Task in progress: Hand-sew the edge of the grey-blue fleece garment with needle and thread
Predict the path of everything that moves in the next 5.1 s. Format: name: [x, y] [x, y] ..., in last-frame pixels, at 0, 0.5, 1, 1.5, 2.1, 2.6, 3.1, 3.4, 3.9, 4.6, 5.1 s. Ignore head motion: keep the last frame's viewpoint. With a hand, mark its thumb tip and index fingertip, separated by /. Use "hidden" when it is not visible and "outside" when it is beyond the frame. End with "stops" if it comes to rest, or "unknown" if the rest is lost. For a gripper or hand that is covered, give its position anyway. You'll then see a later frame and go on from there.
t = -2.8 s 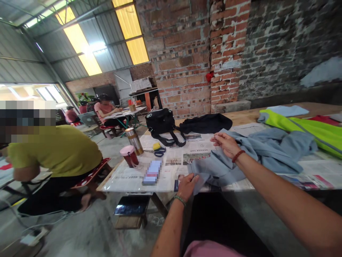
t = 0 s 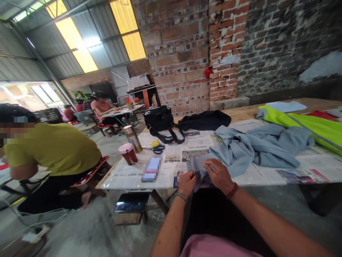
sewing needle with thread: [211, 167] [206, 145] [215, 133] [201, 185] [202, 180] [207, 174] [204, 172] [210, 187] [208, 169] [203, 169] [211, 157]
right hand: [203, 165]/[202, 167] [207, 147]/[208, 145] [215, 133]/[217, 133] [203, 185]/[202, 188] [202, 181]/[203, 186] [207, 175]/[207, 178] [206, 172]/[202, 165] [212, 192]/[208, 186] [209, 171]/[206, 172] [202, 170]/[202, 173] [209, 155]/[211, 157]

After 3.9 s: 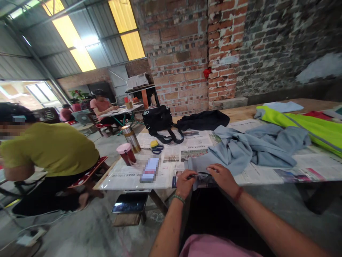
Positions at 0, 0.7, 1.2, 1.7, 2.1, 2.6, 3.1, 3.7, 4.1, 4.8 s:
sewing needle with thread: [207, 169] [202, 169] [210, 157] [215, 143] [217, 137] [200, 171] [201, 172] [199, 171] [200, 166] [196, 171]
left hand: [195, 179]/[198, 176] [197, 176]/[196, 176] [197, 176]/[194, 176] [197, 176]/[195, 178] [196, 177]/[194, 179] [194, 176]/[195, 176] [196, 176]/[196, 176] [196, 176]/[196, 175] [194, 175]/[194, 173] [194, 175]/[192, 169]
right hand: [208, 171]/[205, 172] [201, 170]/[201, 173] [208, 155]/[210, 158] [215, 143]/[217, 143] [220, 138]/[221, 138] [202, 173]/[198, 177] [202, 176]/[198, 180] [200, 177]/[198, 181] [204, 169]/[198, 168] [197, 173]/[195, 173]

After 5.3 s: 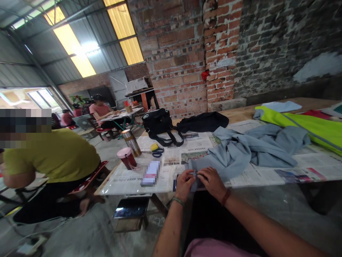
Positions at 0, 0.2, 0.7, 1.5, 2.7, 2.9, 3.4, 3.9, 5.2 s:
sewing needle with thread: [197, 174] [197, 174] [202, 152] [214, 164] [213, 166] [213, 165] [213, 165] [212, 165] [220, 159]
left hand: [196, 178]/[194, 172] [197, 178]/[195, 171] [197, 177]/[195, 171] [187, 177]/[188, 172] [229, 248]/[226, 248] [229, 252]/[228, 254] [220, 217]/[222, 209] [215, 214]/[216, 224] [203, 187]/[204, 184]
right hand: [199, 175]/[197, 177] [199, 175]/[198, 178] [201, 152]/[200, 155] [213, 161]/[211, 162] [214, 165]/[210, 165] [214, 166]/[210, 165] [214, 165]/[210, 165] [214, 165]/[210, 165] [221, 159]/[219, 158]

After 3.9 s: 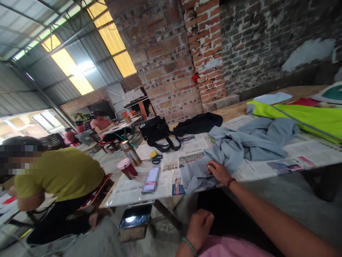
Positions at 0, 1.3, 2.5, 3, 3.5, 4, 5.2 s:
grey-blue fleece garment: [239, 146] [239, 146] [237, 147] [231, 152] [230, 145] [239, 143] [234, 139]
sewing needle with thread: [208, 166] [214, 159] hidden hidden [246, 164] [219, 144] [222, 144]
left hand: [213, 214]/[216, 224] [200, 189]/[201, 186] [216, 193]/[219, 187] [216, 195]/[218, 188] [214, 185]/[215, 175] [196, 166]/[194, 164] [205, 157]/[203, 163]
right hand: [209, 166]/[206, 166] [214, 159]/[214, 159] unknown

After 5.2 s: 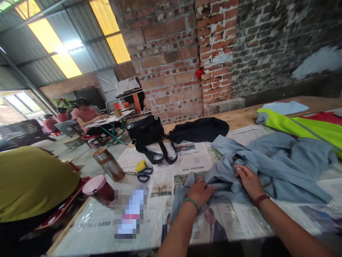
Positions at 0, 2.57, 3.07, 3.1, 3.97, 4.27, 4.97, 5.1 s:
grey-blue fleece garment: [256, 166] [261, 173] [259, 173] [258, 172] [260, 172] [257, 173] stops
sewing needle with thread: [235, 167] [239, 184] [239, 184] [238, 183] [255, 198] [255, 208] [234, 217] [233, 216]
left hand: [213, 188]/[210, 195] outside unknown
right hand: [238, 168]/[234, 167] [242, 189]/[237, 185] [242, 187]/[236, 183] [241, 187]/[236, 183] [260, 204]/[253, 197] [260, 219]/[251, 208] [238, 224]/[227, 217] [236, 223]/[227, 218]

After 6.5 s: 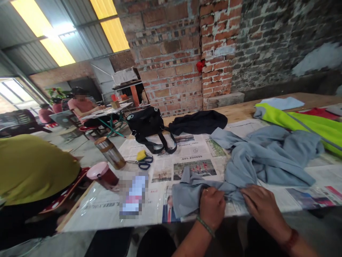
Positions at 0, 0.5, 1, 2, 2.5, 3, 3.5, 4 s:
grey-blue fleece garment: [254, 159] [249, 160] [250, 161] [254, 159] [255, 156] [246, 161] stops
sewing needle with thread: [241, 191] [210, 176] [211, 176] [209, 154] [211, 136] [219, 117] [232, 100] [237, 88]
left hand: [220, 197]/[227, 197] [204, 181]/[210, 178] [207, 185]/[212, 182] [208, 187]/[211, 187] stops
right hand: [244, 196]/[239, 190] [211, 177]/[209, 180] [212, 176]/[211, 178] [210, 156]/[210, 154] [211, 137]/[212, 137] [220, 118]/[221, 118] [232, 99]/[234, 97] [235, 87]/[237, 87]

